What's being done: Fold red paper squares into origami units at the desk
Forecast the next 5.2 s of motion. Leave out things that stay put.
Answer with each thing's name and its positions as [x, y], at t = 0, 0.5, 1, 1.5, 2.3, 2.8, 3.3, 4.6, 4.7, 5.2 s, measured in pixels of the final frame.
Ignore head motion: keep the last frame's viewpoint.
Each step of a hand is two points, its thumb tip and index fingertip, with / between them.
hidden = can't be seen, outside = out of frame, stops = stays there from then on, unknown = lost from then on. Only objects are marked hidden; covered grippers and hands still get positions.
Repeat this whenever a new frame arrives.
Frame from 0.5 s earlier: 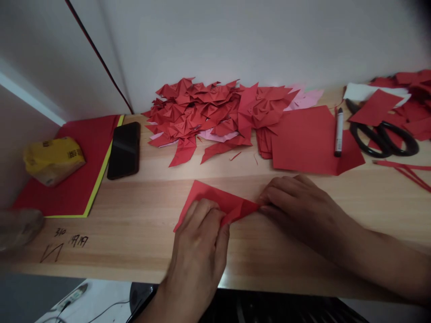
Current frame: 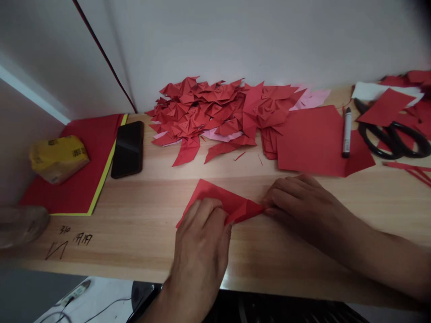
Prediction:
folded red paper sheet: [222, 203] [222, 203] [220, 204] [223, 210] [228, 215] [220, 216] [220, 218] [264, 247] [268, 244] [277, 245]
left hand: [223, 222]/[231, 228] [219, 230]/[231, 227] [218, 224]/[224, 228] [222, 225]/[220, 236] [225, 226]/[224, 231] [242, 259]/[255, 230] [252, 275]/[253, 236] [246, 235]/[241, 214] [251, 224]/[246, 205] [250, 211]/[245, 177]
right hand: [266, 204]/[269, 212] [269, 211]/[266, 218] [263, 214]/[270, 222] [263, 207]/[271, 214] [277, 237]/[258, 240] [273, 242]/[262, 245] [274, 202]/[268, 204] [275, 216]/[277, 219] [275, 204]/[285, 213] [265, 206]/[275, 214]

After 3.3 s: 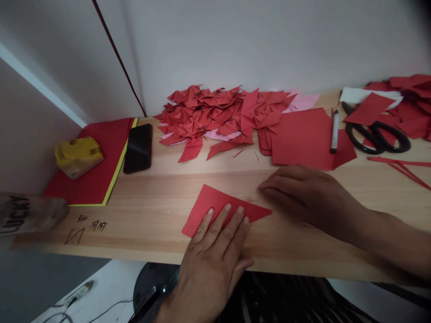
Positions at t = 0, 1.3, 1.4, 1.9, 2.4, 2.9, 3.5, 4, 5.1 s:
folded red paper sheet: [221, 207] [257, 223] [261, 222] [271, 227] [278, 237] [264, 212] [264, 202] [273, 203] [281, 212]
left hand: [249, 256]/[250, 222] [241, 210]/[238, 196] [245, 201]/[242, 189] [245, 192]/[242, 166] [251, 193]/[239, 191] [234, 182]/[224, 183] [227, 180]/[216, 178] [237, 187]/[219, 165] [251, 204]/[254, 189]
right hand: [269, 190]/[264, 194] [265, 195]/[269, 202] [265, 187]/[276, 197] [259, 192]/[269, 200] [258, 197]/[249, 184] [259, 190]/[264, 181] [268, 181]/[277, 182] [271, 177]/[270, 179] [271, 189]/[275, 191]

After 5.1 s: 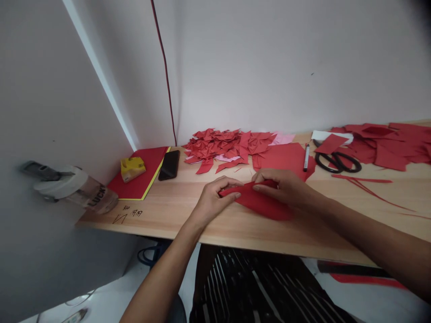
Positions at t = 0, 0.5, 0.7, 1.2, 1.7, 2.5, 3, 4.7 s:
folded red paper sheet: [261, 201] [259, 200] [262, 196] [266, 193] [266, 194] [267, 193] [284, 217] [253, 204]
left hand: [241, 194]/[243, 186] [242, 196]/[237, 190] [238, 190]/[233, 188] [236, 190]/[235, 189] [236, 188]/[231, 188] [235, 187]/[230, 184] [248, 186]/[240, 180] [235, 173]/[229, 181]
right hand: [255, 186]/[259, 190] [254, 185]/[259, 189] [257, 181]/[262, 185] [261, 179]/[265, 182] [260, 179]/[265, 183] [259, 179]/[252, 176] [252, 184]/[258, 195] [254, 182]/[268, 189]

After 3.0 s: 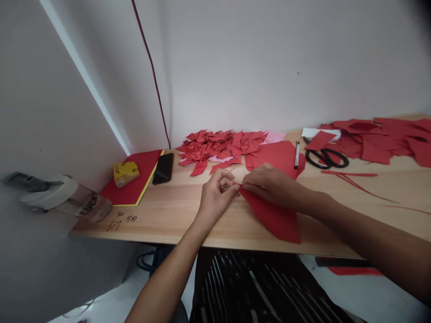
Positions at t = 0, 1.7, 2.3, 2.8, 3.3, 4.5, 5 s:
folded red paper sheet: [276, 215] [246, 204] [258, 224] [264, 199] [239, 176] [237, 198] [240, 196]
left hand: [240, 186]/[233, 181] [227, 174]/[222, 182] [255, 186]/[245, 194] [253, 189]/[247, 197] [223, 186]/[227, 186] [237, 228]/[236, 215] [236, 229]/[236, 215]
right hand: [244, 184]/[251, 194] [246, 182]/[260, 188] [246, 180]/[257, 188] [259, 160]/[271, 169] [260, 161]/[262, 166] [269, 231]/[258, 199] [243, 240]/[237, 213]

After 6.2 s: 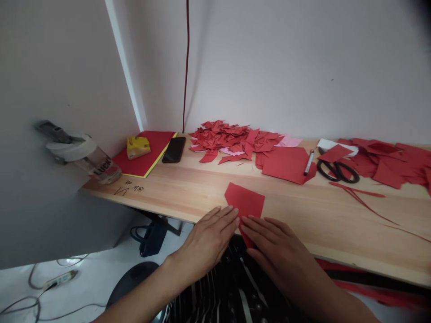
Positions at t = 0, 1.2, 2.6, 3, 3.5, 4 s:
folded red paper sheet: [245, 205] [251, 189] [236, 157] [229, 152] [224, 150] [232, 153]
black scissors: [336, 170] [336, 170] hidden [288, 166] [272, 189] hidden
left hand: [231, 235]/[243, 222] [233, 203]/[238, 195] [233, 164]/[232, 159] [226, 159]/[225, 154] [222, 157]/[220, 152] [230, 160]/[229, 153]
right hand: [250, 243]/[239, 227] [263, 189]/[269, 201] unknown

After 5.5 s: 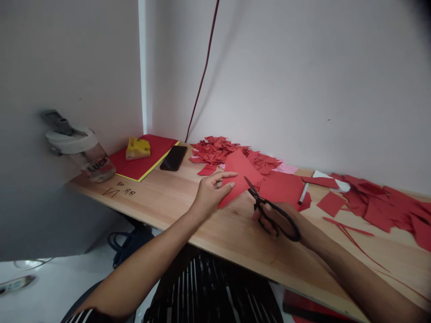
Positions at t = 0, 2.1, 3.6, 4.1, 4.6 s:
folded red paper sheet: [238, 177] [243, 180] [250, 189] stops
left hand: [235, 184]/[235, 175] [241, 190]/[242, 179] [247, 198]/[249, 187] [247, 198]/[249, 186] [249, 202]/[252, 191]
right hand: [260, 201]/[259, 221] [260, 208]/[263, 220] stops

